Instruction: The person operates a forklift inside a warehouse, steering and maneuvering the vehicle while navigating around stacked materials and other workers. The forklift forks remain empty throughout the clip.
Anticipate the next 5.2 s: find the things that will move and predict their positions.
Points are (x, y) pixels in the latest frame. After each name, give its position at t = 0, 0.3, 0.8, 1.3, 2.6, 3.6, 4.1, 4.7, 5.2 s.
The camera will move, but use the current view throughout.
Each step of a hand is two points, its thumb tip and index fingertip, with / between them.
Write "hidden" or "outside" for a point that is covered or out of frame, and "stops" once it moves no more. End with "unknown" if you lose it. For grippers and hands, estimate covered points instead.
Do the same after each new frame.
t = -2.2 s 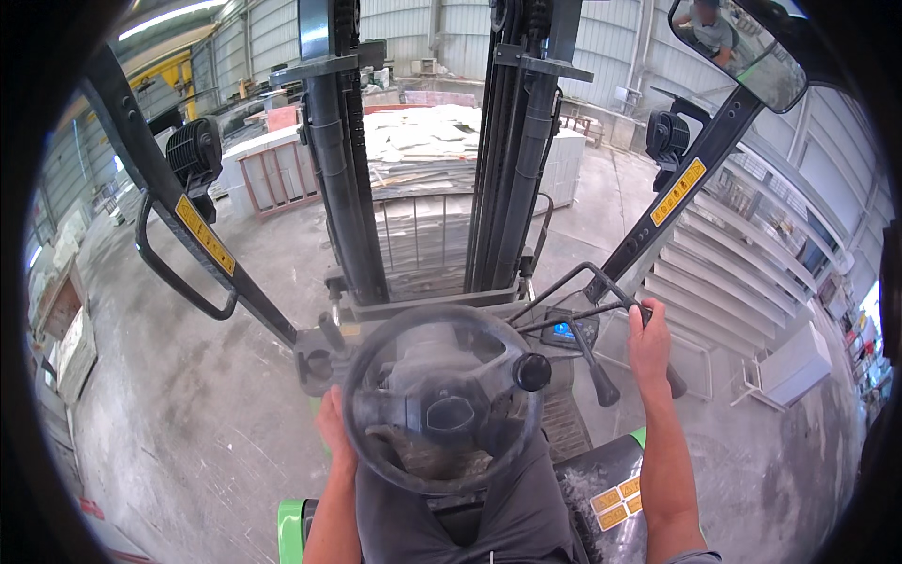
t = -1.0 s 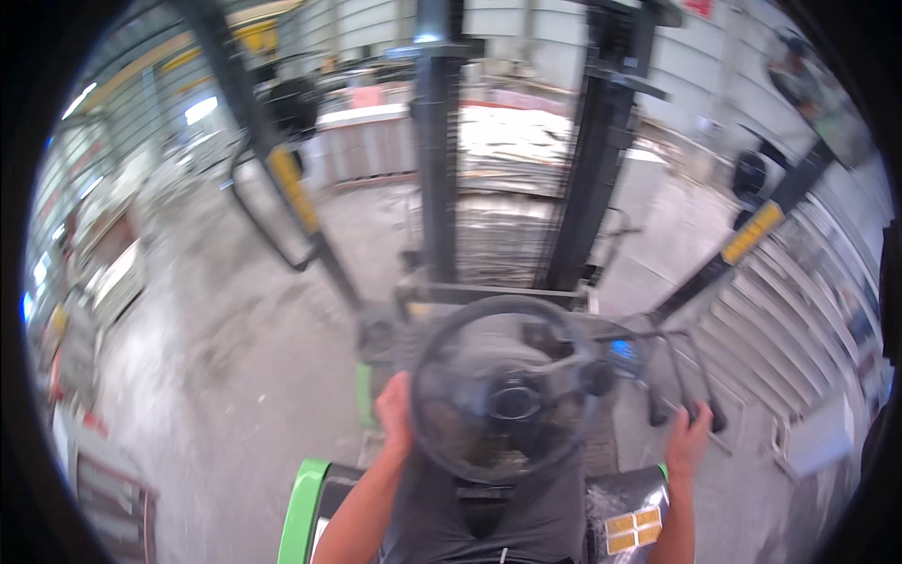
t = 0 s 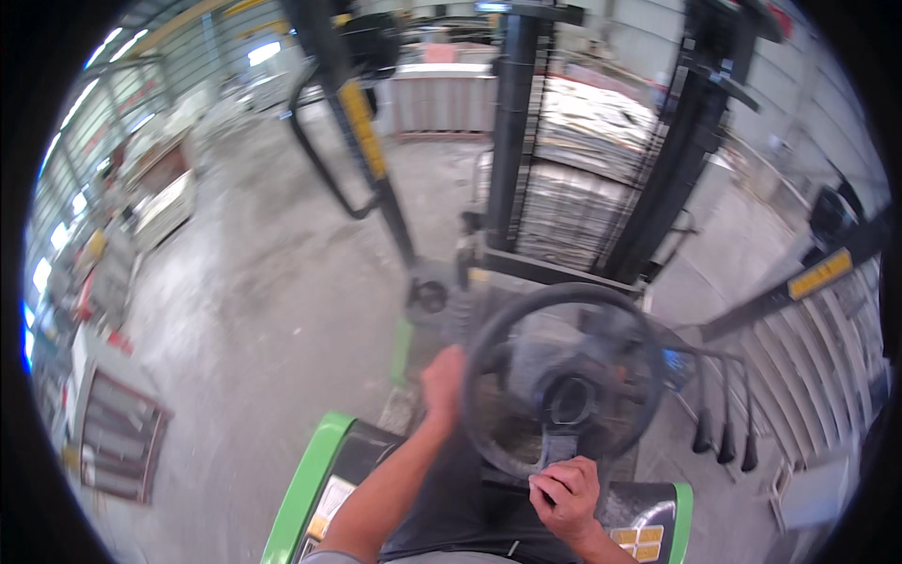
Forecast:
black steering wheel with knob: (564, 386) (600, 398) (557, 402) (547, 424) (526, 486) (487, 529) stops
black hydraulic control lever: (702, 433) (702, 433) (702, 433) (702, 433) (702, 433) (702, 433) (702, 433) (702, 433) outside
black hydraulic control lever: (727, 443) (727, 443) (727, 443) (727, 443) (727, 443) outside (748, 554) outside outside
green and black forklift: (552, 289) (552, 289) (574, 299) (563, 328) (551, 414) (527, 470) (520, 485) (521, 502) (517, 513)
left hand: (455, 350)/(461, 360) (501, 355)/(498, 367) (444, 363)/(449, 383) (431, 387)/(437, 406) (402, 482)/(406, 475) (361, 544)/(371, 548) (362, 560)/(369, 557) outside outside
right hand: (536, 482)/(536, 481) (520, 478)/(519, 475) (502, 501)/(501, 500) (615, 482)/(623, 481) outside outside outside outside outside

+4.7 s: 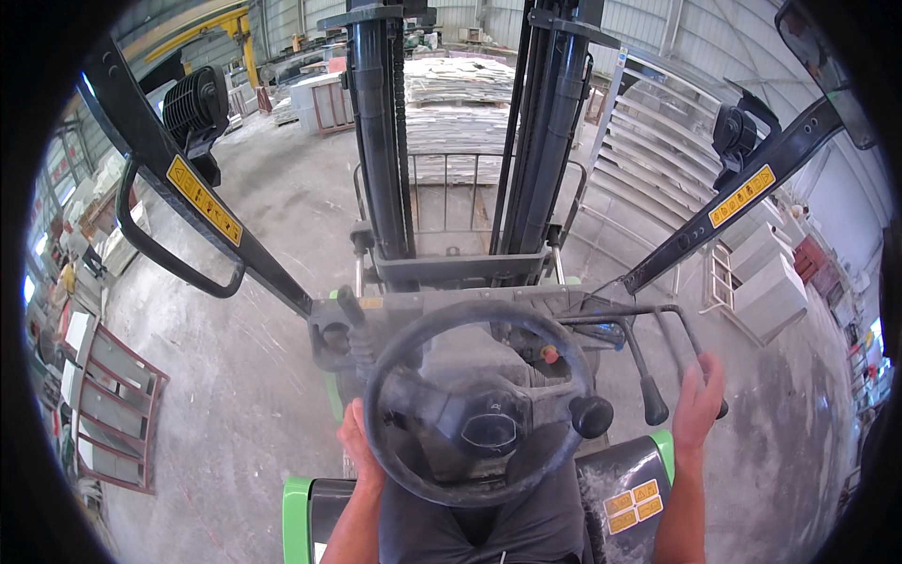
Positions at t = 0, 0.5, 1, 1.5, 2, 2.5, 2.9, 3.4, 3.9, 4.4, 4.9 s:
black hydraulic control lever: (653, 400) (644, 428) (633, 474) (633, 480) (634, 480) (634, 482) (637, 485) (636, 488) (647, 488) (665, 469) (664, 472)
black hydraulic control lever: (689, 389) (701, 465) stops
green and black forklift: (459, 298) (460, 307) (462, 341) stops
left hand: (356, 403)/(370, 417) (352, 421)/(366, 433) (348, 467)/(361, 474) (355, 478)/(362, 477) (349, 464)/(368, 475) (350, 469)/(365, 473) (352, 473)/(365, 474) (355, 477)/(364, 478) (362, 490)/(358, 476) (360, 478)/(361, 483) (353, 476)/(362, 479)
right hand: (696, 367)/(707, 355) (645, 435)/(644, 421) (637, 496)/(643, 480) (640, 504)/(645, 487) (642, 502)/(648, 486) (643, 501)/(647, 485) (644, 502)/(649, 486) (643, 504)/(648, 487) (647, 500)/(655, 482) (665, 485)/(670, 466) (663, 486)/(669, 467)

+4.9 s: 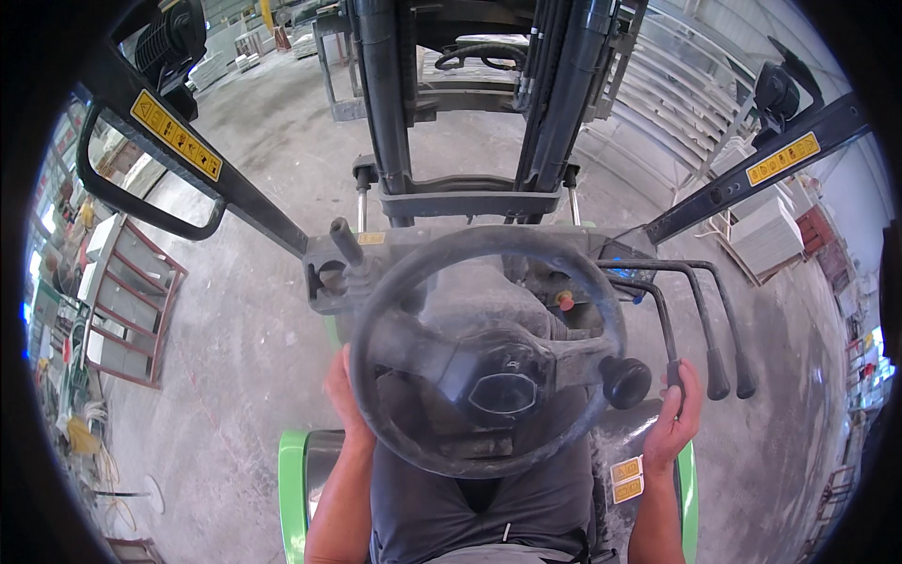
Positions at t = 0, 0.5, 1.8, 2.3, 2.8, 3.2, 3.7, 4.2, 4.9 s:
black hydraulic control lever: (675, 378) (695, 375) stops
green and black forklift: (471, 235) (475, 236) (475, 237) (477, 237) (482, 232) (480, 238) (488, 242) (482, 244) (475, 233)
left hand: (351, 352)/(361, 362) (344, 327)/(357, 350) (342, 307)/(355, 327) (343, 310)/(356, 333) (338, 305)/(350, 327) (338, 314)/(349, 334) (339, 322)/(348, 324) (346, 313)/(355, 332) (342, 346)/(354, 364)
right hand: (674, 390)/(680, 369) (591, 380)/(607, 356) (529, 468)/(540, 470) (488, 484)/(499, 485) (474, 246)/(486, 249) (517, 475)/(528, 471) (346, 438)/(353, 440) (493, 488)/(508, 485) (379, 468)/(387, 463)

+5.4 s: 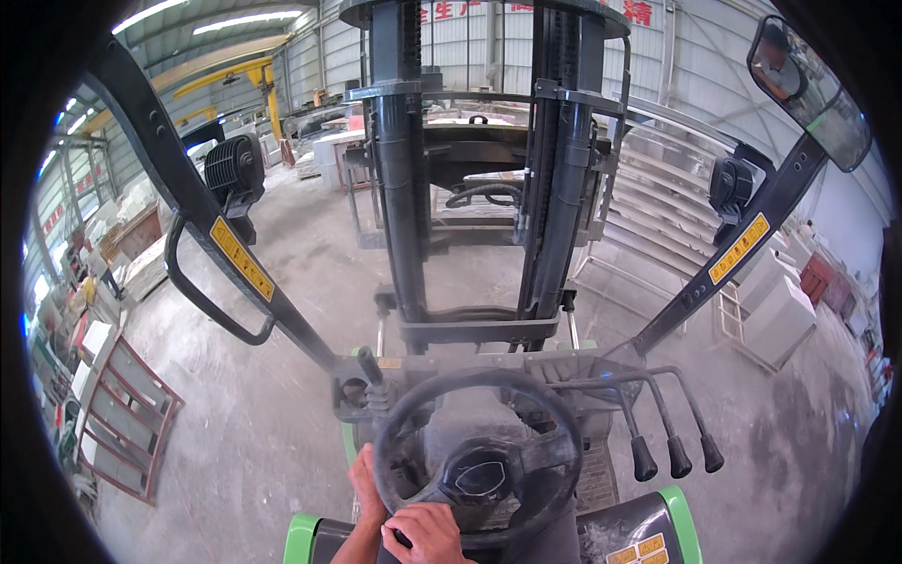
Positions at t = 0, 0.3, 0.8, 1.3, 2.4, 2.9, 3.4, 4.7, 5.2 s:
left hand: (366, 448)/(379, 463) (366, 450)/(377, 458) (372, 460)/(372, 458) (371, 430)/(377, 452) (364, 419)/(376, 435) (365, 415)/(378, 428) (364, 417)/(366, 426) (366, 430)/(370, 445) (362, 419)/(373, 429)
right hand: (392, 528)/(397, 527) (391, 526)/(399, 527) (360, 452)/(374, 450) (582, 427)/(585, 425) (558, 465)/(564, 463) (572, 465)/(578, 463) (388, 417)/(395, 414) (478, 562)/(485, 561) (435, 562)/(444, 556)

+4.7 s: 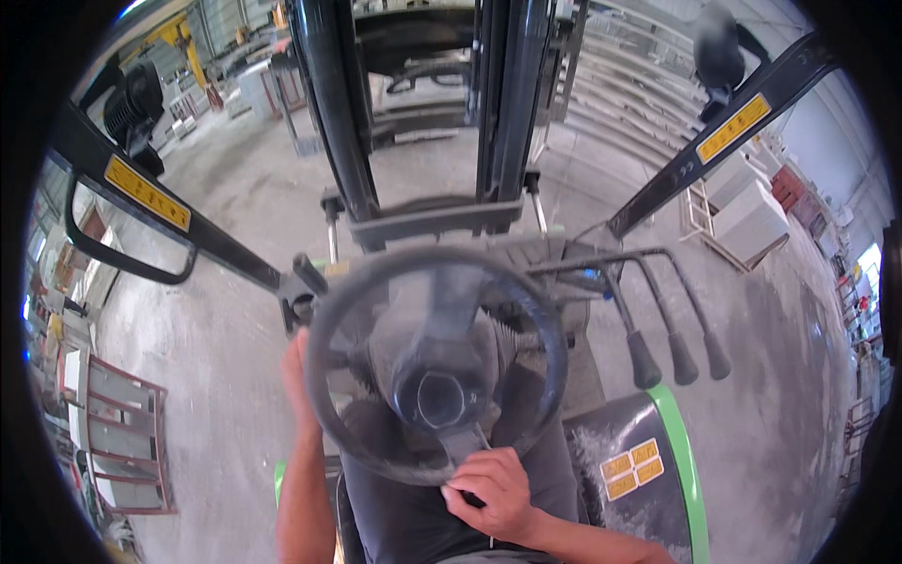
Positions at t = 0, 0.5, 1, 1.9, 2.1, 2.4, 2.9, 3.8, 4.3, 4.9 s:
black hydraulic control lever: (643, 360) (643, 360) (643, 360) (643, 360) (643, 360) (643, 360) (643, 360) (650, 355) (656, 301) (650, 350)
green and black forklift: (437, 248) (440, 238) (430, 220) (431, 237) stops
left hand: (305, 335)/(315, 353) (299, 322)/(315, 333) (299, 322)/(310, 342) (305, 327)/(319, 348) (303, 327)/(316, 346) (307, 330)/(318, 345) (305, 328)/(317, 349) stops
right hand: (450, 486)/(457, 485) (398, 492)/(403, 485) (456, 476)/(466, 476) (519, 306)/(531, 304) (427, 256)/(440, 257) (286, 330)/(293, 327) (364, 495)/(367, 493) (654, 372)/(663, 353) (654, 297)/(656, 284) (649, 350)/(659, 332)

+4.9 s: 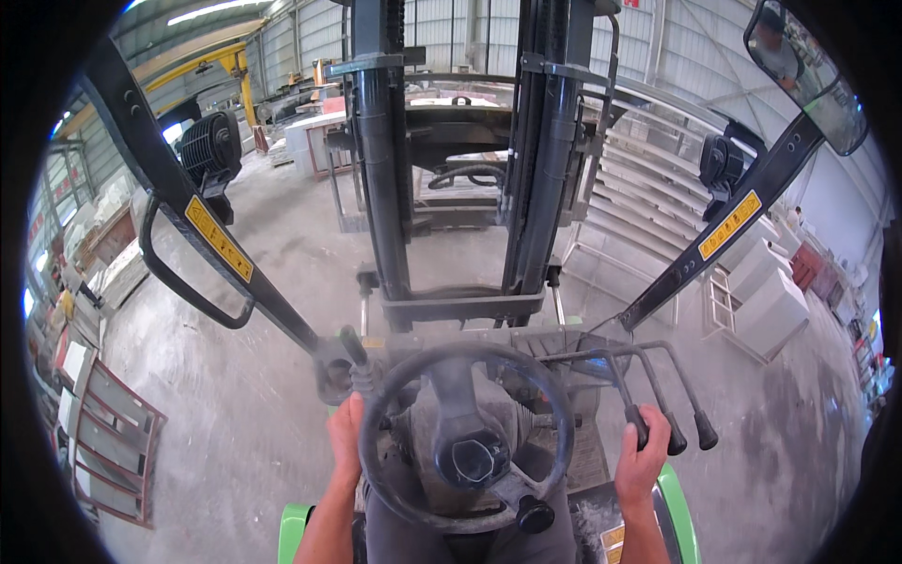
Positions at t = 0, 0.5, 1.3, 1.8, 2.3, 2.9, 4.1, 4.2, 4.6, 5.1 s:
black hydraulic control lever: (637, 426) (637, 432) (637, 432) (637, 432) (637, 432) (631, 431) (631, 444) (632, 441) (632, 448) (639, 437)
right hand: (637, 426)/(646, 411) (410, 545)/(403, 535) (358, 502)/(353, 491) (502, 509)/(506, 506) (341, 457)/(347, 453) (632, 429)/(641, 418) (627, 443)/(638, 426) (627, 443)/(638, 425) (625, 453)/(638, 435) (569, 462)/(582, 435)

